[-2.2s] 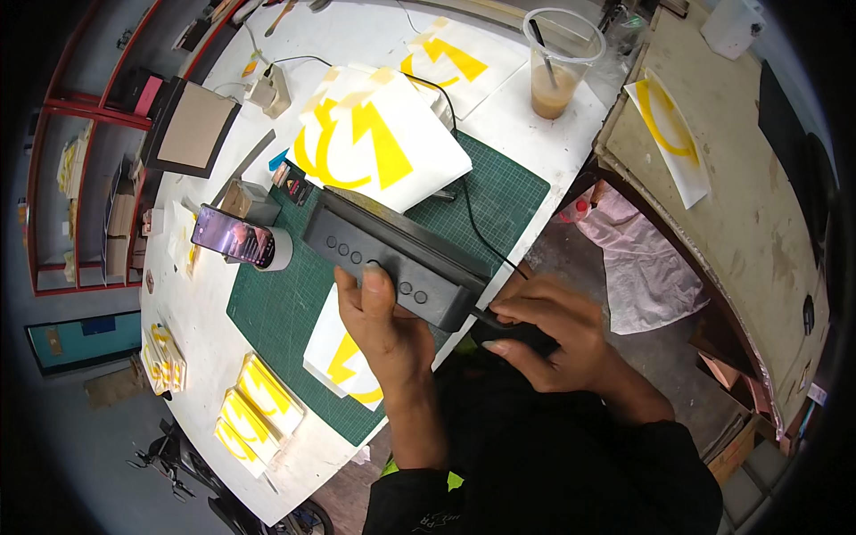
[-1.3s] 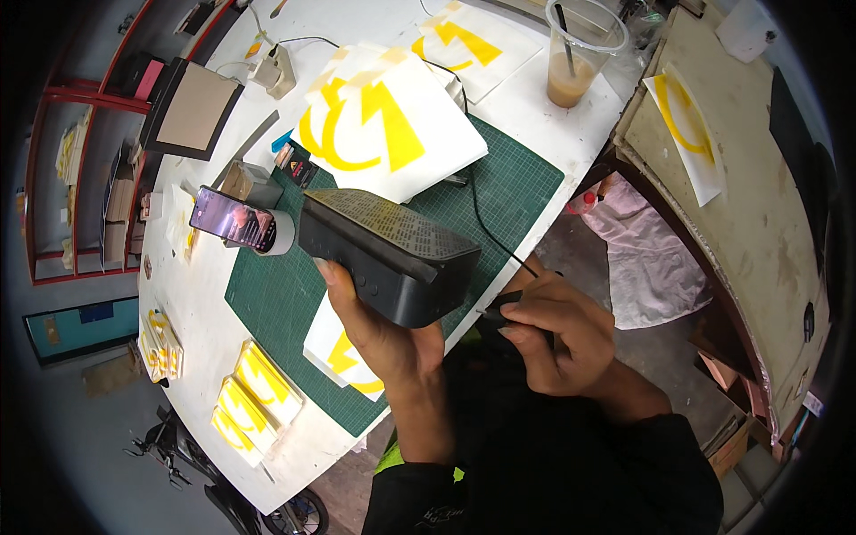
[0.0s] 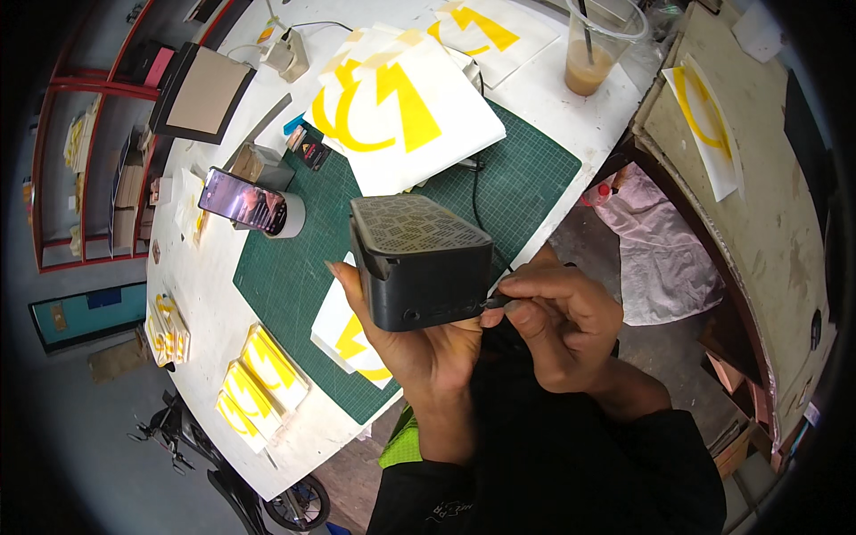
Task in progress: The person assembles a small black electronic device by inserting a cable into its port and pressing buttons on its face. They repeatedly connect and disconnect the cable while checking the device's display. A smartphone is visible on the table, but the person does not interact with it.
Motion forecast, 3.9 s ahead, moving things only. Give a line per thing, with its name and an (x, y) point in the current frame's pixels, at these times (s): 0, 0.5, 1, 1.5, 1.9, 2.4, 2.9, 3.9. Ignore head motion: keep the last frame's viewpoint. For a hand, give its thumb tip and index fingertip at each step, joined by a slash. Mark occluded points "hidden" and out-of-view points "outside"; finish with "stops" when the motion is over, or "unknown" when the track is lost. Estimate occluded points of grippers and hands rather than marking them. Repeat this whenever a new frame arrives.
black portable speaker: (419, 261) (422, 262) (406, 263) (393, 260) (404, 255) (402, 251) (401, 248) (406, 244)
black charging cable: (477, 218) (485, 226) (511, 211) (521, 200) (519, 205) (509, 212) (510, 210) (518, 211)
left hand: (329, 284)/(383, 221) (335, 282)/(390, 221) (312, 292)/(367, 235) (316, 302)/(340, 232) (336, 275)/(358, 225) (339, 266)/(355, 222) (348, 270)/(360, 216) (361, 267)/(364, 214)
right hand: (508, 311)/(503, 284) (502, 317)/(504, 290) (511, 317)/(502, 293) (524, 317)/(510, 282) (514, 311)/(500, 276) (501, 291)/(499, 268) (513, 272)/(504, 259) (511, 282)/(509, 261)

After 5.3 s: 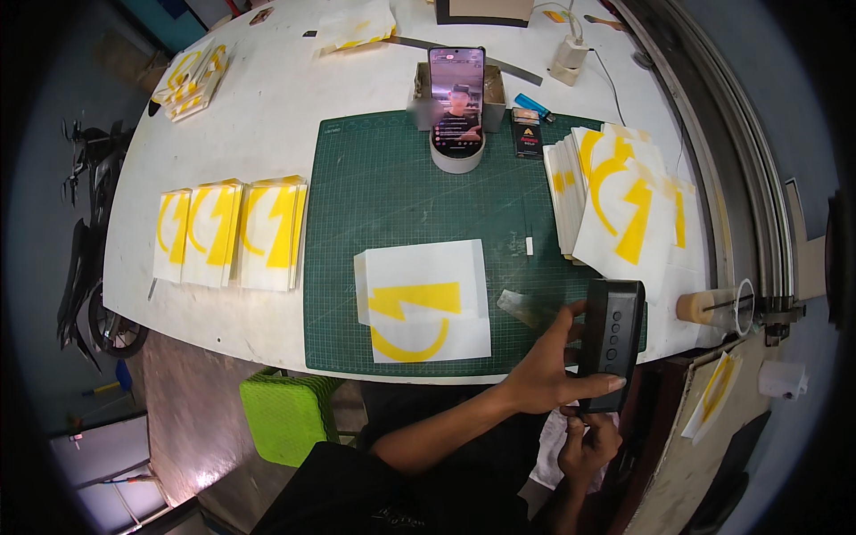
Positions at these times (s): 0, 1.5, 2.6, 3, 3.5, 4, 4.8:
black portable speaker: (611, 342) (620, 331) (616, 329) (650, 376) (655, 415) (605, 348) (598, 336)
black charging cable: (584, 424) (633, 352) (637, 332) (628, 340) (618, 349) (632, 341) (628, 349)
left hand: (615, 382)/(593, 304) (629, 331)/(616, 320) (625, 346)/(604, 308) (619, 407)/(631, 318) (614, 357)/(606, 287) (617, 353)/(592, 304) (601, 319)/(601, 291)
right hand: (570, 414)/(581, 416) (585, 409)/(601, 411) (577, 416)/(607, 402) (638, 438)/(644, 381) (571, 452)/(614, 411) (577, 431)/(645, 383) (584, 408)/(600, 404)

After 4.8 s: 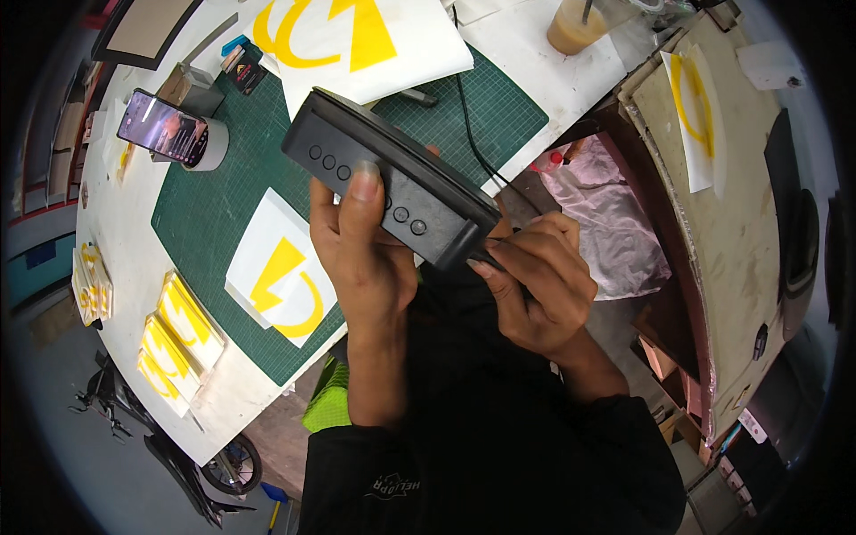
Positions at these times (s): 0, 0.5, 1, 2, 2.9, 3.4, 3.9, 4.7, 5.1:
black portable speaker: (392, 179) (392, 178) (385, 180) (397, 168) (380, 185) (380, 183) (378, 184) (370, 169) (360, 167)
black charging cable: (475, 151) (479, 156) (480, 158) (472, 151) (478, 153) (456, 158) (466, 155) (454, 126) (444, 125)
left hand: (338, 174)/(364, 127) (345, 174)/(361, 130) (327, 177)/(357, 134) (352, 183)/(350, 143) (322, 193)/(352, 140) (324, 191)/(350, 135) (380, 204)/(325, 150) (372, 188)/(312, 159) (356, 181)/(314, 160)
right hand: (476, 266)/(491, 248) (479, 260)/(493, 247) (472, 263)/(489, 250) (475, 261)/(488, 248) (468, 263)/(478, 252) (469, 254)/(477, 234) (461, 250)/(468, 240) (466, 241)/(462, 229) (450, 236)/(448, 222)

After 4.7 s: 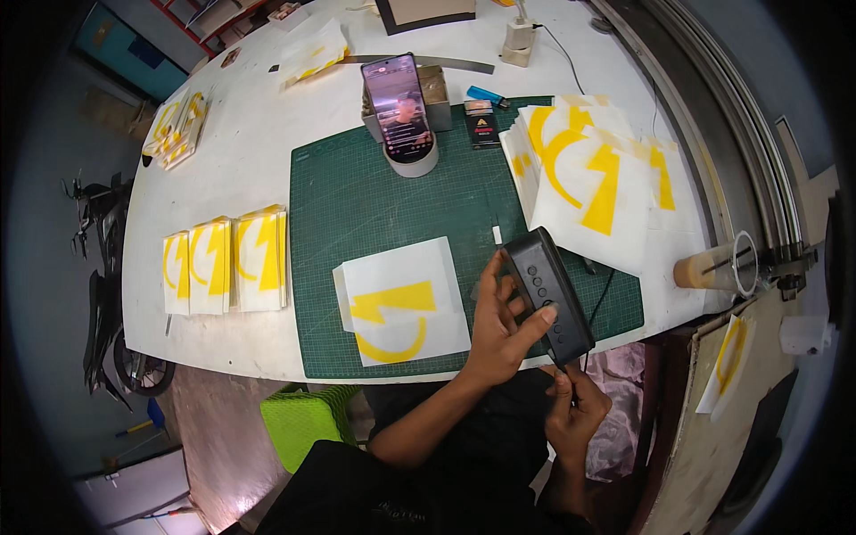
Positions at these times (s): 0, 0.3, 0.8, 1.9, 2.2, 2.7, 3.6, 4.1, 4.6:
black portable speaker: (548, 294) (537, 285) (495, 265) (462, 207) (461, 205) (464, 207) (484, 226) (476, 255) (482, 263)
black charging cable: (601, 298) (597, 294) (583, 323) (526, 282) (531, 280) (534, 284) (562, 321) (575, 312) (581, 319)
left hand: (549, 310)/(504, 250) (537, 297)/(497, 248) (488, 271)/(459, 236) (442, 200)/(449, 194) (441, 196)/(453, 190) (449, 200)/(444, 191) (460, 224)/(433, 210) (466, 254)/(448, 222) (476, 261)/(457, 233)
right hand: (560, 374)/(560, 365) (554, 365)/(556, 355) (619, 171)/(627, 160) (506, 37)/(538, 37) (505, 36)/(538, 34) (502, 37)/(533, 34) (521, 7)/outside (513, 337)/(521, 329) (520, 333)/(528, 333)

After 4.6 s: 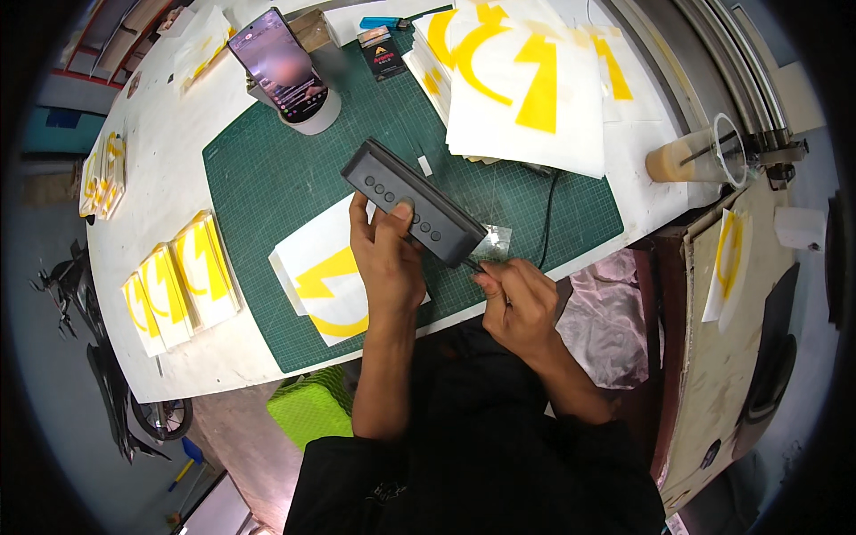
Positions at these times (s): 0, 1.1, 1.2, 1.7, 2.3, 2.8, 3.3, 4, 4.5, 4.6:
black charging cable: (546, 241) (536, 237) (537, 236) (537, 237) (543, 236) (541, 239) (551, 226) (556, 224) (545, 226) (544, 226)
left hand: (403, 204)/(381, 176) (393, 206)/(401, 185) (392, 204)/(401, 185) (400, 201)/(392, 183) (402, 205)/(388, 182) (403, 205)/(387, 181) (403, 203)/(383, 179) (404, 210)/(380, 177) stops
right hand: (478, 272)/(487, 269) (466, 268)/(474, 270) (464, 266)/(473, 267) (464, 268)/(470, 267) (463, 265)/(469, 260) (462, 269)/(469, 262) (482, 278)/(490, 265) (487, 280)/(491, 265) (476, 289)/(481, 280) (474, 291)/(480, 283)

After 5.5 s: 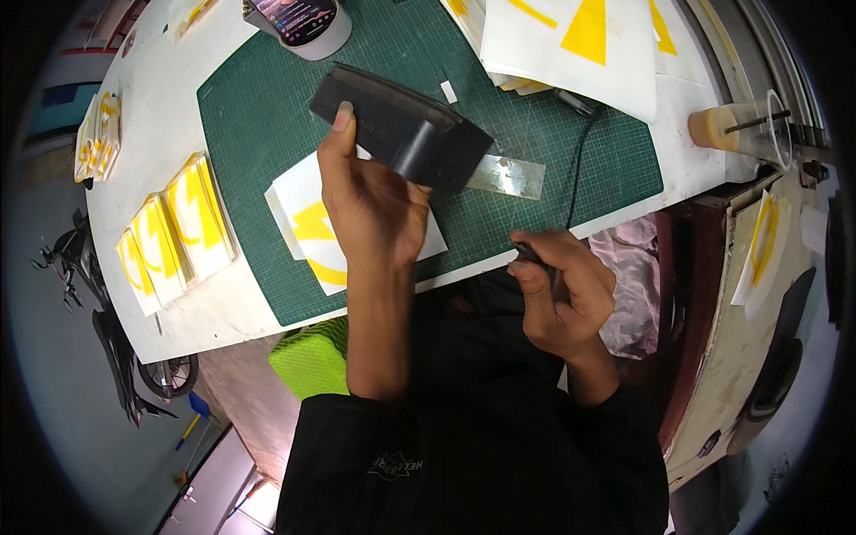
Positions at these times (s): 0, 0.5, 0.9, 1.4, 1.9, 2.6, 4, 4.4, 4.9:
black portable speaker: (400, 128) (448, 181) (457, 183) (465, 184) (465, 183) (468, 185) (441, 159) (446, 172) (446, 172)
black charging cable: (572, 194) (557, 166) (557, 162) (556, 159) (555, 159) (556, 158) (553, 180) (522, 169) (525, 176)
left hand: (331, 116)/(384, 95) (342, 156)/(441, 119) (349, 159)/(452, 120) (362, 159)/(453, 124) (364, 163)/(449, 127) (366, 165)/(456, 128) (450, 184)/(389, 128) (551, 291)/(541, 234) (563, 277)/(565, 233)
right hand: (504, 256)/(517, 234) (525, 282)/(510, 258) (523, 287)/(511, 268) (522, 286)/(511, 264) (520, 280)/(509, 264) (519, 276)/(508, 265) (545, 246)/(549, 228) (550, 269)/(567, 256) (583, 261)/(587, 252)

